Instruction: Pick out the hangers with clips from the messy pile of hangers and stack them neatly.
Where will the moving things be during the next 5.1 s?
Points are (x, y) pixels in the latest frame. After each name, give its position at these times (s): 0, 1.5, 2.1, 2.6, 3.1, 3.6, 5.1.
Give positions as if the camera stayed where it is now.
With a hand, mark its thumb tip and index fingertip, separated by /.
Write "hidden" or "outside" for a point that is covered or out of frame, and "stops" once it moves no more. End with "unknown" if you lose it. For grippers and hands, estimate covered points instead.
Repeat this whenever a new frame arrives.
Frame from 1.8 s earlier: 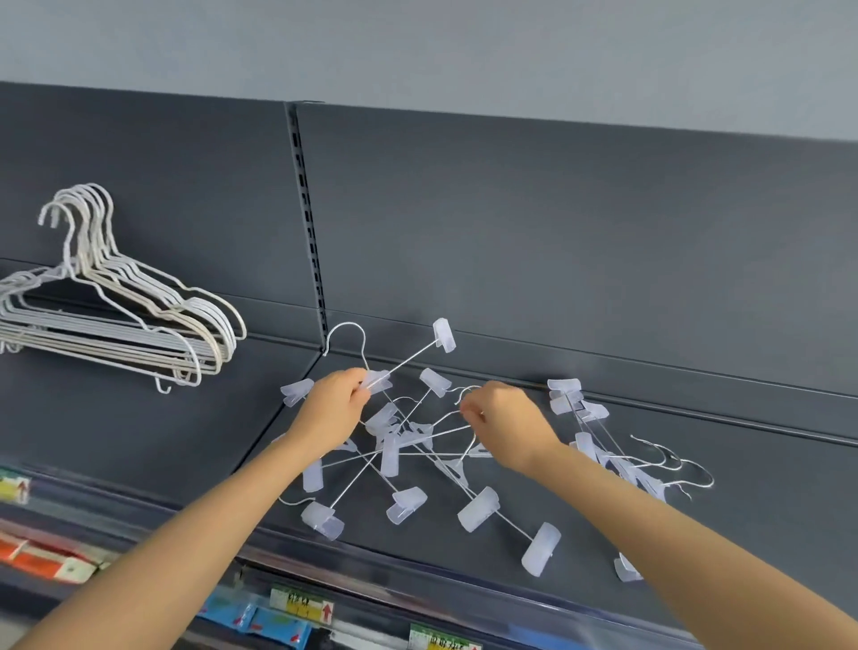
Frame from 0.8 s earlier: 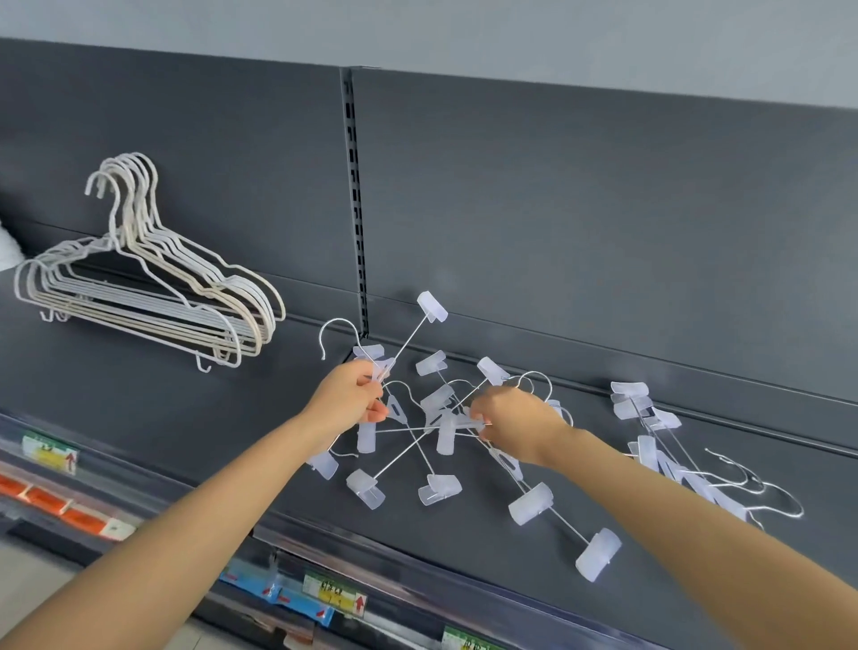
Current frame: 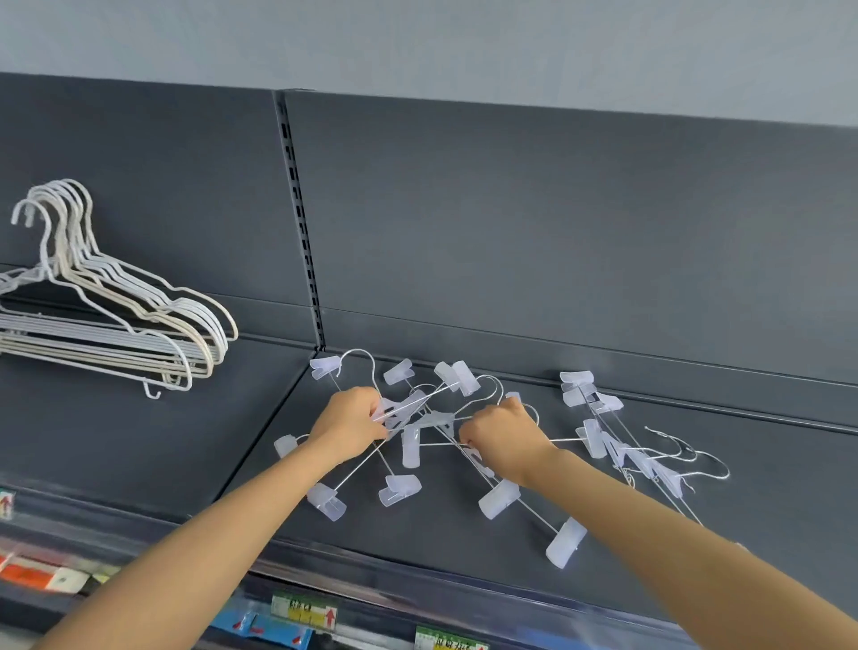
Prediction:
white clip hanger: (382, 410) (388, 375) (388, 356) (385, 354) (400, 338) (454, 368) (589, 412)
white clip hanger: (432, 420) (441, 374) (431, 369) (427, 366) (455, 334) (534, 341) (609, 417)
left hand: (378, 431)/(371, 424) (390, 405)/(375, 397) (392, 400)/(378, 383) (386, 396)/(374, 381) (415, 375)/(391, 363) (445, 361)/(432, 383) (611, 415)/(583, 387)
right hand: (496, 434)/(479, 444) (522, 442)/(505, 456) (504, 426)/(485, 435) (518, 420)/(499, 425) (480, 390)/(473, 383) (615, 351)/(606, 356) (621, 441)/(628, 447)

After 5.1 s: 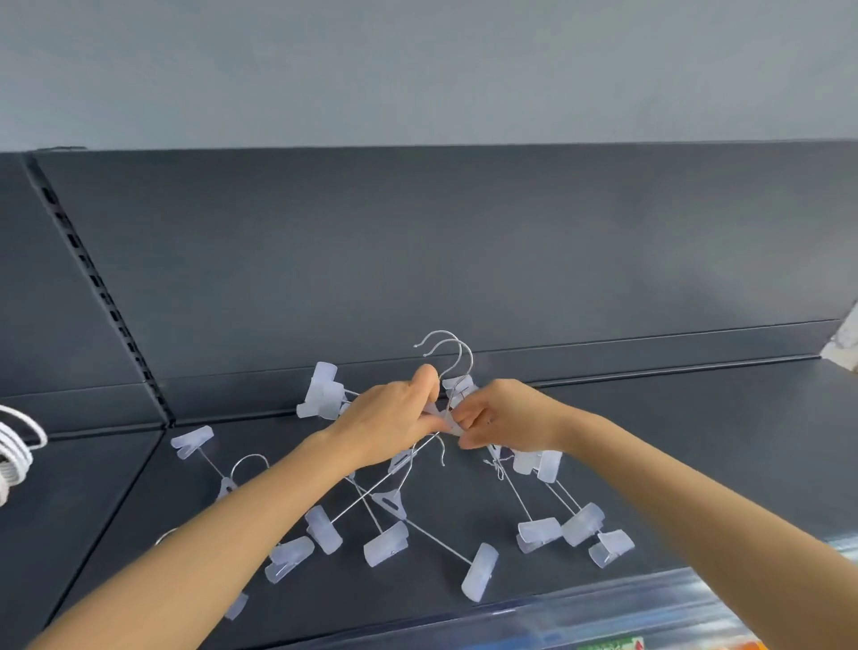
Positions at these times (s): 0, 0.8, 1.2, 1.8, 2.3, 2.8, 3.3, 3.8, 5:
white clip hanger: (440, 421) (500, 436) (473, 442) (466, 459) stops
white clip hanger: (452, 422) (501, 432) (474, 440) (466, 457) hidden hidden hidden (467, 454) (467, 454)
white clip hanger: (399, 461) (387, 464) (349, 465) (335, 468) (343, 465) (337, 473) (278, 415) (235, 431) (222, 467)
white clip hanger: (244, 494) (244, 494) (244, 494) (244, 494) (244, 494) (244, 494) (244, 494) (258, 485) (234, 415)
left hand: (454, 420)/(424, 401) (441, 450)/(407, 464) (381, 445)/(355, 458) (347, 490)/(353, 476) (339, 451)/(351, 437) (343, 470)/(335, 468) (271, 403)/(278, 412) (237, 416)/(234, 428) (192, 437)/(214, 427)
right hand: (466, 441)/(472, 446) (498, 465)/(507, 471) (475, 471)/(486, 474) (485, 478)/(491, 495) (434, 461)/(449, 470) (403, 441)/(400, 453) (420, 438)/(394, 438) (323, 442)/(313, 453) (307, 385)/(313, 379)

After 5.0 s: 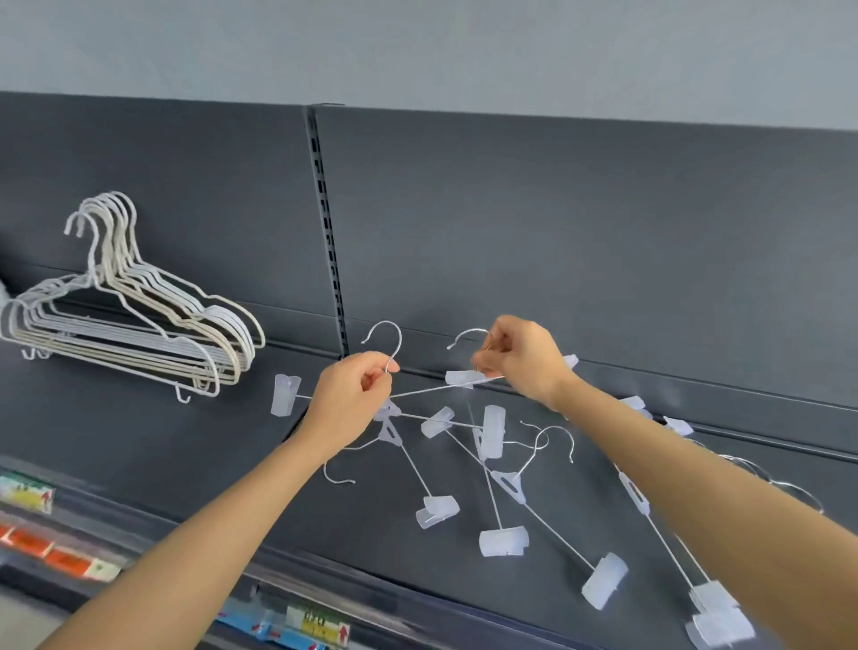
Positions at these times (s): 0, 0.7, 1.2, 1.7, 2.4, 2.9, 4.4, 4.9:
white clip hanger: (386, 410) (475, 423) (469, 426) (434, 432) (422, 436) (425, 458) (462, 422) (525, 445)
white clip hanger: (465, 379) (518, 415) (486, 427) (444, 434) (431, 429) (432, 455) (471, 420) (534, 445)
white clip hanger: (480, 442) (480, 442) (480, 442) (480, 442) (470, 445) (453, 450) (493, 417) (561, 443)
white clip hanger: (509, 484) (509, 484) (509, 484) (509, 484) (509, 484) (509, 484) (626, 400) (635, 435)
left hand: (379, 378)/(398, 375) (504, 383)/(507, 392) (475, 386)/(479, 412) (444, 394)/(456, 421) (425, 397)/(436, 422) (455, 421)/(463, 413) (503, 384)/(508, 392) (571, 411)/(587, 423)
right hand: (482, 360)/(491, 356) (514, 371)/(528, 374) (569, 409)/(554, 400) (547, 438)/(542, 417) (527, 417)/(527, 418) (462, 387)/(470, 392) (676, 349)/(656, 355) (663, 373)/(643, 380)

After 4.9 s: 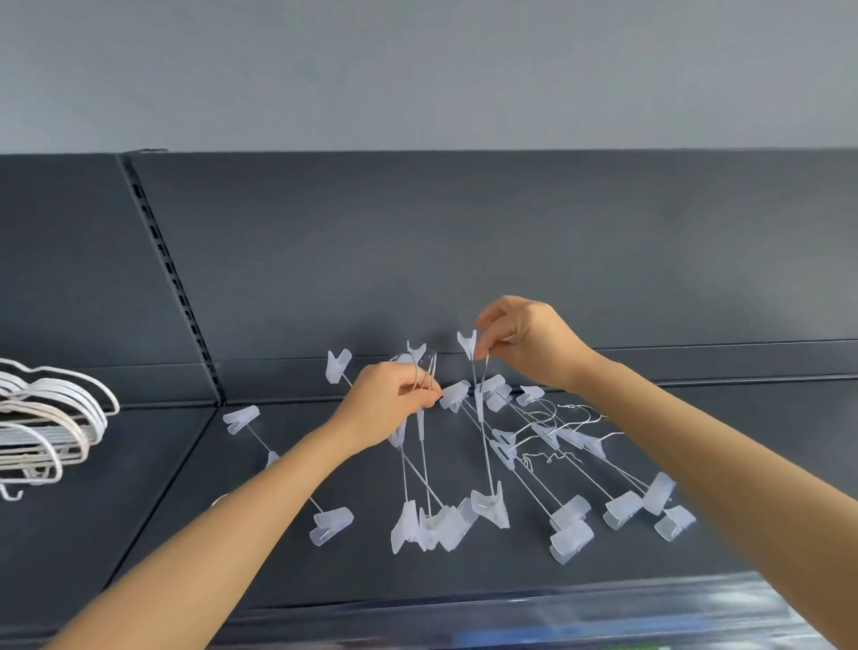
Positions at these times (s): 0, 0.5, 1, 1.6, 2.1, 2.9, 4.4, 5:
white clip hanger: (394, 436) (433, 462) (450, 430) (446, 454) (437, 488) (394, 498) (394, 498) (396, 483)
white clip hanger: (399, 433) (443, 456) (459, 443) (452, 459) (443, 475) (418, 478) (418, 478) (432, 468)
white clip hanger: (421, 425) (451, 455) (466, 442) (461, 458) (452, 471) hidden (438, 466) (442, 461)
white clip hanger: (479, 402) (486, 470) (478, 454) (477, 461) (477, 461) (477, 461) hidden hidden
white clip hanger: (275, 461) (275, 461) (275, 461) (275, 461) (275, 461) (274, 466) (372, 478) (377, 480)
left hand: (429, 396)/(440, 402) (470, 420)/(456, 434) (480, 407)/(476, 423) (470, 419)/(469, 430) (463, 461)/(443, 458) (252, 490)/(248, 477) (367, 473)/(389, 481) (354, 468)/(393, 465)
right hand: (490, 347)/(476, 356) (516, 407)/(499, 411) (537, 405)/(513, 404) (547, 424)/(528, 423) (519, 382)/(496, 371) (327, 452)/(315, 447) (461, 464)/(451, 469) (458, 492)/(473, 503)

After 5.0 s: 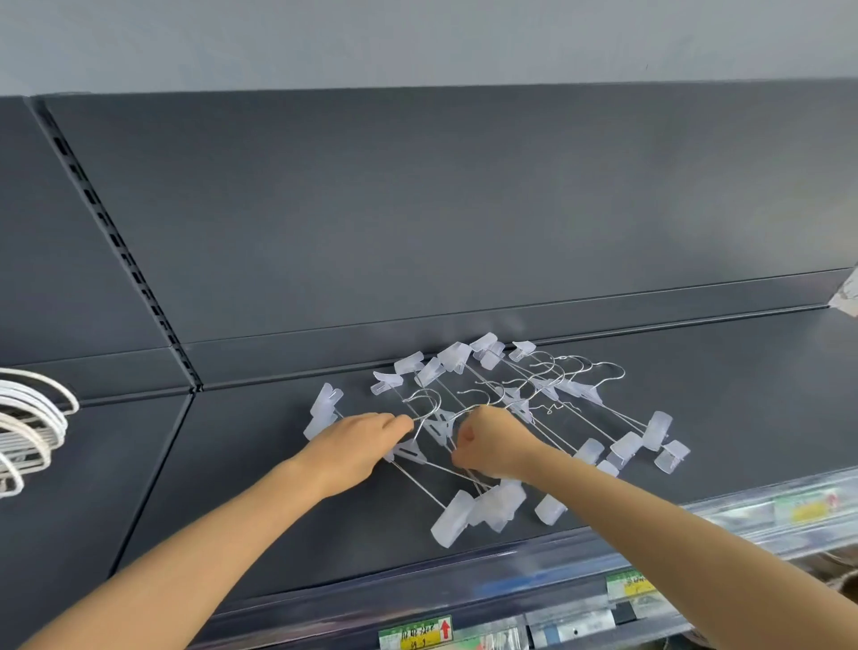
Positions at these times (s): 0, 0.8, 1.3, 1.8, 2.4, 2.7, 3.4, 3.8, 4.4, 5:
white clip hanger: (520, 402) (520, 402) (520, 402) (530, 396) (541, 389) (542, 394) (550, 386) (627, 360) (803, 339) (805, 335)
white clip hanger: (520, 395) (520, 395) (520, 395) (530, 392) (542, 388) (542, 393) (550, 386) (610, 357) (726, 336) (724, 339)
white clip hanger: (409, 450) (432, 440) (456, 434) (485, 428) (484, 431) (481, 432) (488, 425) (570, 409) (792, 404) (822, 389)
white clip hanger: (438, 432) (454, 425) (466, 425) hidden hidden hidden (497, 420) (560, 403) (702, 405) (736, 413)
white clip hanger: (449, 423) (449, 423) (449, 423) (508, 417) (505, 416) (502, 420) (510, 421) (578, 406) (735, 407) (730, 389)
white clip hanger: (382, 450) (412, 445) (440, 439) (476, 432) (476, 434) (474, 435) (483, 427) (563, 412) (780, 407) (818, 393)
bunch of white clip hangers: (563, 389) (563, 389) (570, 389) (564, 388) (555, 390) (554, 394) (561, 388) (618, 361) (732, 335) (732, 334)
left hand: (357, 441)/(397, 433) (399, 427)/(451, 388) (430, 424)/(474, 383) (462, 422)/(509, 371) (460, 423)/(505, 387) (456, 423)/(500, 389) (463, 415)/(499, 396) (521, 406)/(547, 394) (663, 402)/(683, 386) (730, 425)/(719, 398)
right hand: (468, 452)/(485, 461) (489, 437)/(500, 447) (565, 401)/(593, 398) (541, 443)/(559, 392) (563, 429)/(564, 393) (554, 436)/(555, 385) (563, 429)/(559, 373) (633, 410)/(609, 344) (770, 374)/(715, 320) (771, 376)/(713, 319)

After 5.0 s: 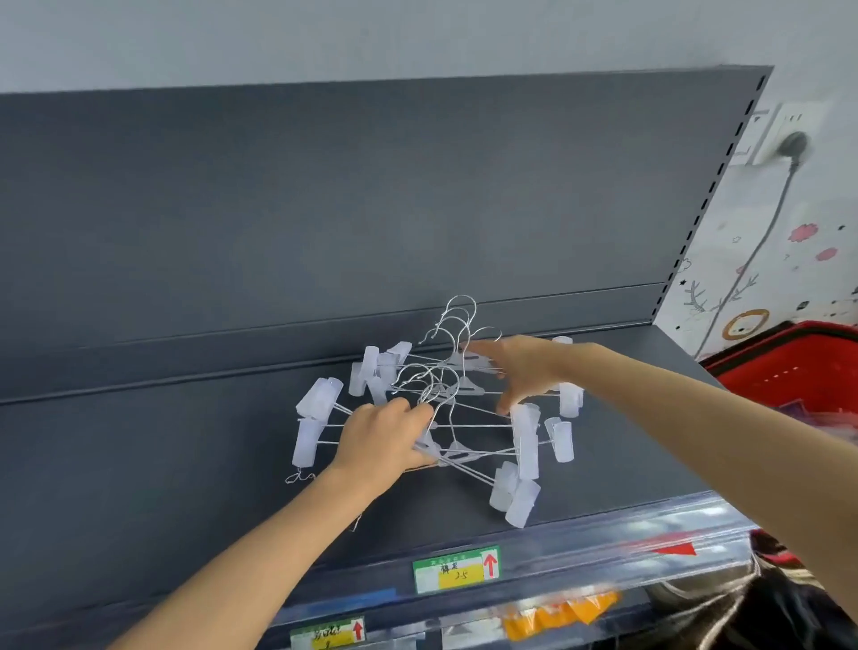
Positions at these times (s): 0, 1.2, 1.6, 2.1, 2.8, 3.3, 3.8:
white clip hanger: (459, 375) (472, 382) (450, 396) stops
white clip hanger: (461, 367) (469, 371) (468, 375) (442, 385) stops
white clip hanger: (426, 445) (445, 446) (445, 446) (445, 446) (433, 455) (448, 451) (438, 463)
white clip hanger: (449, 453) (469, 455) (469, 455) (469, 455) (455, 452) (454, 445) (443, 452)
white clip hanger: (422, 429) (426, 440) (426, 440) (426, 440) (426, 440) (423, 445) (420, 446)
white clip hanger: (428, 449) (457, 450) (457, 450) (457, 450) (443, 460) (453, 456) (444, 466)
bunch of white clip hangers: (469, 362) (471, 369) (471, 377) (442, 383) stops
left hand: (425, 468)/(412, 438) (453, 367)/(431, 362) (419, 369)/(421, 354) (396, 383)/(380, 377) (407, 380)/(400, 367) (412, 441)/(403, 444) (419, 499)/(398, 479)
right hand: (497, 412)/(459, 344) (484, 366)/(491, 371) (476, 372)/(488, 372) (458, 377)/(458, 367) (456, 463)/(439, 425) (478, 439)/(481, 438) (482, 457)/(477, 452)

